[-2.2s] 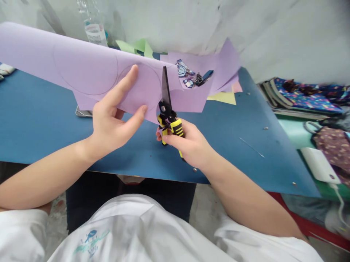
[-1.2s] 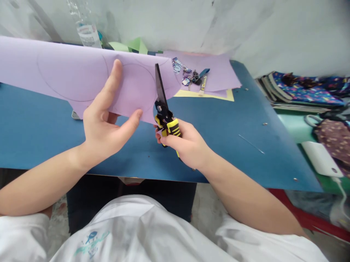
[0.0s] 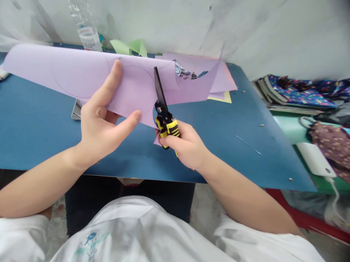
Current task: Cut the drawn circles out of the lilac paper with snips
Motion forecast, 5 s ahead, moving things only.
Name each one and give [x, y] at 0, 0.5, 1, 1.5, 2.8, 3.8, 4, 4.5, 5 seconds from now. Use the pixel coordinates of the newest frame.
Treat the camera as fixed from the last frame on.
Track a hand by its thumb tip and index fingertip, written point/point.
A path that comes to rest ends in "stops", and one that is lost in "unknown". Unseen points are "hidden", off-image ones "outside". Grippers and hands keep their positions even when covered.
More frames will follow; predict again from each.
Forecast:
lilac paper with drawn circles: [98, 73] [95, 70] [90, 66] [89, 63] [94, 65] [99, 64] [103, 65] [101, 67] [99, 63]
left hand: [142, 119]/[124, 63] [140, 129]/[117, 64] [142, 131]/[118, 62] [143, 141]/[120, 60] [130, 143]/[114, 62] [138, 137]/[124, 65] [141, 121]/[134, 68] [142, 145]/[129, 69] [143, 124]/[135, 65]

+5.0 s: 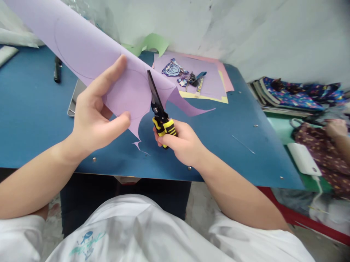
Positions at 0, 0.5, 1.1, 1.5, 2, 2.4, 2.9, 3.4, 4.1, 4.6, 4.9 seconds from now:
lilac paper with drawn circles: [94, 52] [96, 52] [97, 48] [99, 51] [102, 54] [105, 53] [105, 48] [107, 47] [108, 50] [113, 56] [113, 56]
left hand: [140, 120]/[133, 57] [137, 111]/[131, 47] [125, 103]/[125, 41] [126, 149]/[110, 60] [127, 149]/[116, 62] [130, 128]/[116, 58] [126, 131]/[116, 55] [129, 135]/[120, 55] [132, 122]/[130, 55] [128, 133]/[128, 65] [125, 138]/[126, 62]

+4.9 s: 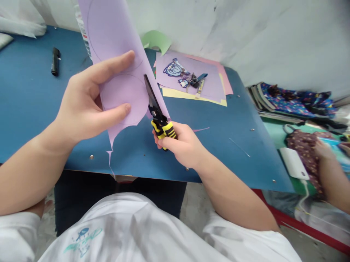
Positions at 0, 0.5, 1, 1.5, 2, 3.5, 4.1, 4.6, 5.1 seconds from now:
lilac paper with drawn circles: [116, 49] [120, 50] [119, 50] [122, 49] [128, 35] [154, 69] [159, 70] [153, 76] [155, 81]
yellow and black snips: [159, 117] [160, 118] [159, 119] [161, 119] [165, 122] [159, 120] [159, 121] [160, 123] [160, 125]
left hand: [124, 136]/[129, 57] [124, 139]/[132, 59] [125, 132]/[131, 59] [122, 143]/[134, 61] [121, 102]/[127, 18] [131, 117]/[137, 51] [124, 140]/[133, 59] [124, 146]/[137, 59] [124, 141]/[140, 63]
right hand: [159, 141]/[156, 139] [160, 143]/[157, 141] [161, 143]/[157, 141] [162, 145]/[160, 144] [168, 152]/[159, 145] [160, 144]/[157, 142] [162, 145]/[161, 144] unknown

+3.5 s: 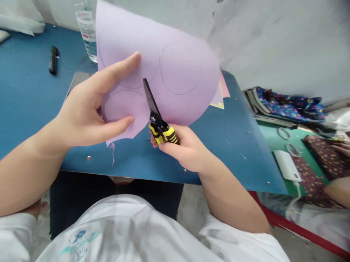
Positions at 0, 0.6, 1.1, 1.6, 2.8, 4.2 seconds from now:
lilac paper with drawn circles: [154, 71] [159, 72] [153, 78] [156, 83] [155, 69] [156, 82]
yellow and black snips: [158, 122] [158, 123] [159, 125] [159, 126] hidden [155, 132]
left hand: [130, 118]/[138, 52] [122, 142]/[134, 61] [122, 148]/[138, 61] [123, 143]/[141, 65] [122, 146]/[149, 71] [130, 130]/[148, 94]

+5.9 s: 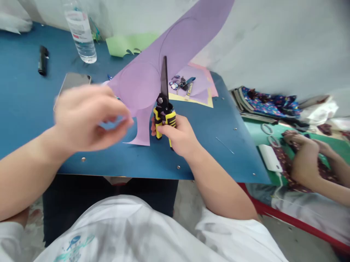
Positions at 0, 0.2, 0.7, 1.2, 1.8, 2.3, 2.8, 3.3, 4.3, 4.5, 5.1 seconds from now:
lilac paper with drawn circles: [153, 73] [152, 68] [153, 65] [140, 85] [137, 86] [135, 86] [136, 85] [140, 87] [138, 84] stops
yellow and black snips: [164, 108] [164, 106] [158, 111] [153, 114] [152, 117] [151, 117] [153, 117] stops
left hand: [137, 138]/[126, 131] [145, 121]/[130, 125] [133, 96]/[120, 80] [107, 90]/[101, 77] [113, 96]/[88, 46] [127, 118]/[120, 78] [128, 132]/[119, 73] [125, 104]/[130, 66] [125, 110]/[134, 67] [126, 109]/[135, 68] [129, 109]/[134, 69]
right hand: [156, 128]/[154, 127] [156, 127]/[154, 126] [152, 130]/[151, 130] [147, 137]/[148, 136] [145, 141]/[145, 138] stops

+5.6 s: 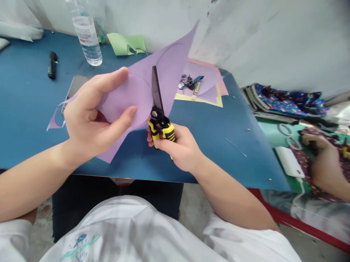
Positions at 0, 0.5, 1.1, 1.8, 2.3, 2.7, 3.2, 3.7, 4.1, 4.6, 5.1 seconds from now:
lilac paper with drawn circles: [143, 86] [144, 86] [141, 86] [133, 89] [130, 83] [129, 84] [136, 94] stops
left hand: [128, 107]/[130, 71] [160, 114]/[132, 37] [134, 132]/[124, 71] [134, 104]/[115, 35] [131, 123]/[119, 72] [130, 106]/[123, 65] [136, 127]/[129, 75] [136, 119]/[135, 80] [136, 122]/[131, 78] [136, 120]/[131, 79] [135, 119]/[125, 70]

